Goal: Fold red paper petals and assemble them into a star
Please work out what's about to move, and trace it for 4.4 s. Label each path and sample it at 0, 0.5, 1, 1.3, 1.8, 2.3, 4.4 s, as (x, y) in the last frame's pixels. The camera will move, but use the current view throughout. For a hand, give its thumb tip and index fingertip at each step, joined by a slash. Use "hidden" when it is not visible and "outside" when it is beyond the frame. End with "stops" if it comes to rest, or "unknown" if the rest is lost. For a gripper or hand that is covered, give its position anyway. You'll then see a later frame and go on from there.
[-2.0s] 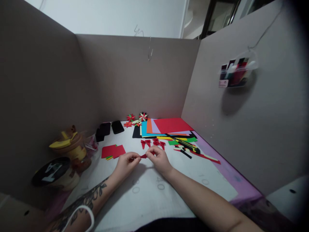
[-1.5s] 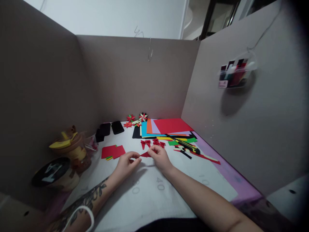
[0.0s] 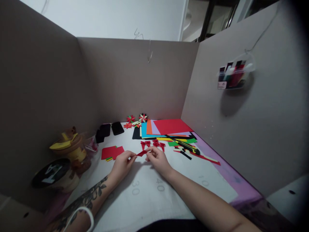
small folded red paper: (142, 153) (142, 154) (141, 154) (139, 152) (137, 155) (140, 162) (139, 162)
left hand: (135, 157)/(137, 159) (139, 160)/(139, 152) (141, 160)/(143, 155) (140, 158)/(138, 156) (139, 160)/(136, 154) (138, 171)/(145, 172) (138, 176)/(144, 177)
right hand: (148, 153)/(146, 151) (146, 154)/(146, 155) (148, 158)/(141, 156) (148, 157)/(141, 155) (143, 160)/(141, 160) (144, 165)/(143, 167) (142, 159)/(144, 159)

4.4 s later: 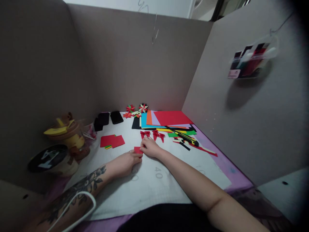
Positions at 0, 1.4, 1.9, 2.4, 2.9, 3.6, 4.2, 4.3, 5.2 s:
right hand: (141, 148)/(143, 148) (144, 152)/(138, 152) (144, 153)/(137, 153) (144, 155)/(139, 157) (145, 153)/(138, 153) stops

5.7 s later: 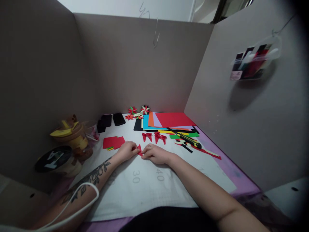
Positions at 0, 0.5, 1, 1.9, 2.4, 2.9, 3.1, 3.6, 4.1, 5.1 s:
small folded red paper: (140, 150) (139, 150) (140, 150) (137, 151) (139, 150) (137, 150) (138, 150) (141, 144) (138, 145) (140, 155)
left hand: (139, 150)/(136, 152) (138, 149)/(136, 152) (138, 149)/(136, 152) (131, 146)/(130, 144) (136, 150)/(134, 146) (134, 148)/(135, 149) (136, 148)/(134, 151) (139, 146)/(138, 147) (139, 145)/(134, 142) (136, 155)/(139, 156)
right hand: (145, 158)/(142, 159) (147, 159)/(142, 160) (147, 161)/(142, 161) (144, 164)/(145, 165) (144, 163)/(144, 165) (145, 162)/(143, 163) (145, 162)/(142, 162) (145, 148)/(147, 153) (146, 148)/(147, 152) (147, 154)/(145, 154)

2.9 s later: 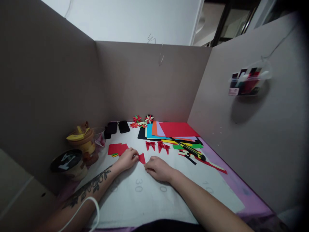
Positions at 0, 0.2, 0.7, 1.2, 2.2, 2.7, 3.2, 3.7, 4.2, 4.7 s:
small folded red paper: (141, 158) (142, 158) (146, 152) (143, 152) (145, 162) (145, 156) (145, 156) (145, 155) (144, 157) (143, 157)
left hand: (138, 156)/(139, 157) (140, 156)/(138, 159) (144, 153)/(143, 155) (144, 153)/(139, 149) (140, 162)/(143, 164) (144, 158)/(142, 154) (146, 158)/(144, 156) (146, 157)/(143, 155) (147, 159)/(145, 156) (143, 156)/(142, 155)
right hand: (148, 170)/(146, 172) (148, 170)/(145, 170) (149, 157)/(151, 161) (150, 156)/(151, 160) (151, 162)/(150, 161) (151, 159)/(151, 160) (150, 158)/(151, 157) (150, 157)/(149, 157) stops

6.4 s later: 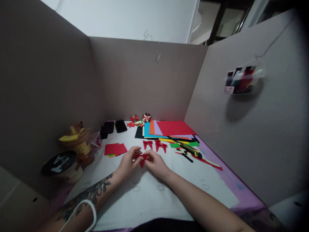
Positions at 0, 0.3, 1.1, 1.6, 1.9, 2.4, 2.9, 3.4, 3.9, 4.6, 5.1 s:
small folded red paper: (143, 159) (147, 155) (148, 152) (147, 152) (149, 153) (149, 151) (151, 157) (148, 150) (143, 158) (147, 155) (146, 154)
left hand: (141, 157)/(141, 149) (139, 152)/(142, 151) (143, 158)/(147, 157) (144, 157)/(143, 158) (144, 157)/(141, 158) (144, 157)/(141, 157) (144, 161)/(142, 160) (144, 156)/(140, 153) (142, 161)/(143, 154) (140, 164)/(147, 151) (142, 157)/(145, 153)
right hand: (145, 161)/(144, 157) (147, 158)/(150, 152) (148, 155)/(151, 149) (147, 156)/(150, 149) (146, 157)/(149, 150) (147, 155)/(152, 145) (152, 149)/(157, 143) (144, 155)/(145, 155) (149, 157)/(146, 154) stops

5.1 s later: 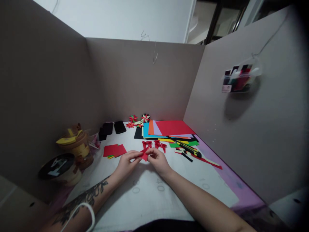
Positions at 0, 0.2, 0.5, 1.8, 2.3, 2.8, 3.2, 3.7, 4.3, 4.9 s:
small folded red paper: (145, 155) (145, 153) (144, 152) (142, 160) (143, 159) (139, 152) (142, 154) stops
left hand: (141, 158)/(144, 154) (141, 158)/(143, 156) (140, 157)/(140, 157) (143, 158)/(141, 153) (142, 159)/(140, 153) (138, 152)/(137, 149) (141, 155)/(143, 152) (140, 157)/(144, 154) (140, 156)/(141, 159) (141, 155)/(143, 155)
right hand: (146, 157)/(146, 154) (147, 156)/(147, 155) (146, 155)/(147, 155) (146, 159)/(149, 155) (146, 157)/(150, 154) (147, 157)/(147, 153) (147, 158)/(142, 149) (150, 156)/(144, 151) (150, 149)/(148, 153) (146, 154)/(146, 154)

